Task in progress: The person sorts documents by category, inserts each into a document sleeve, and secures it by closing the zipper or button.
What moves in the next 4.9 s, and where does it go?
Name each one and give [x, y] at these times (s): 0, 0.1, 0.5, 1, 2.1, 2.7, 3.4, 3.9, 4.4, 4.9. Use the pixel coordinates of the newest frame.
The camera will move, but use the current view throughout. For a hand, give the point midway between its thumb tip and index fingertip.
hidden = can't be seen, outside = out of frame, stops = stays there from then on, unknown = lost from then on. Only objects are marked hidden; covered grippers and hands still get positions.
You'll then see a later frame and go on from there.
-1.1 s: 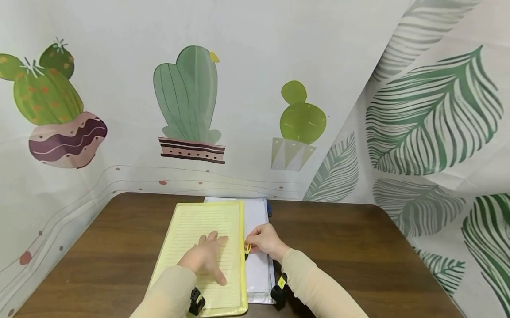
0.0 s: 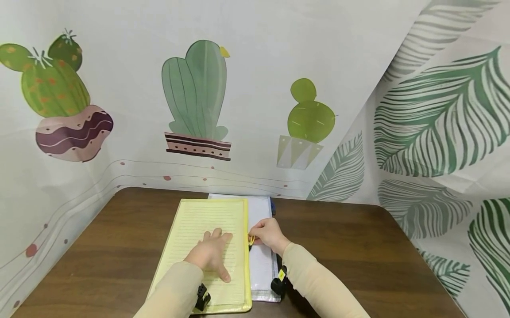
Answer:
right hand: [250, 234] [250, 233] [250, 232] [251, 231] [251, 227] [251, 224] [251, 219] [251, 217] [251, 214] [250, 211]

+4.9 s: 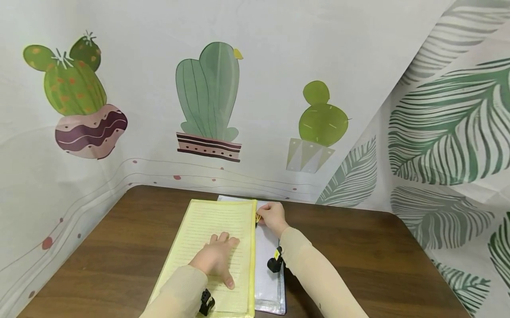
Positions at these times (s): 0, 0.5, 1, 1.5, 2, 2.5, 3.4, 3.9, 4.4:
right hand: [259, 213] [259, 210] [258, 207] [258, 205] [258, 203] [259, 202] [264, 218] [265, 225] unknown

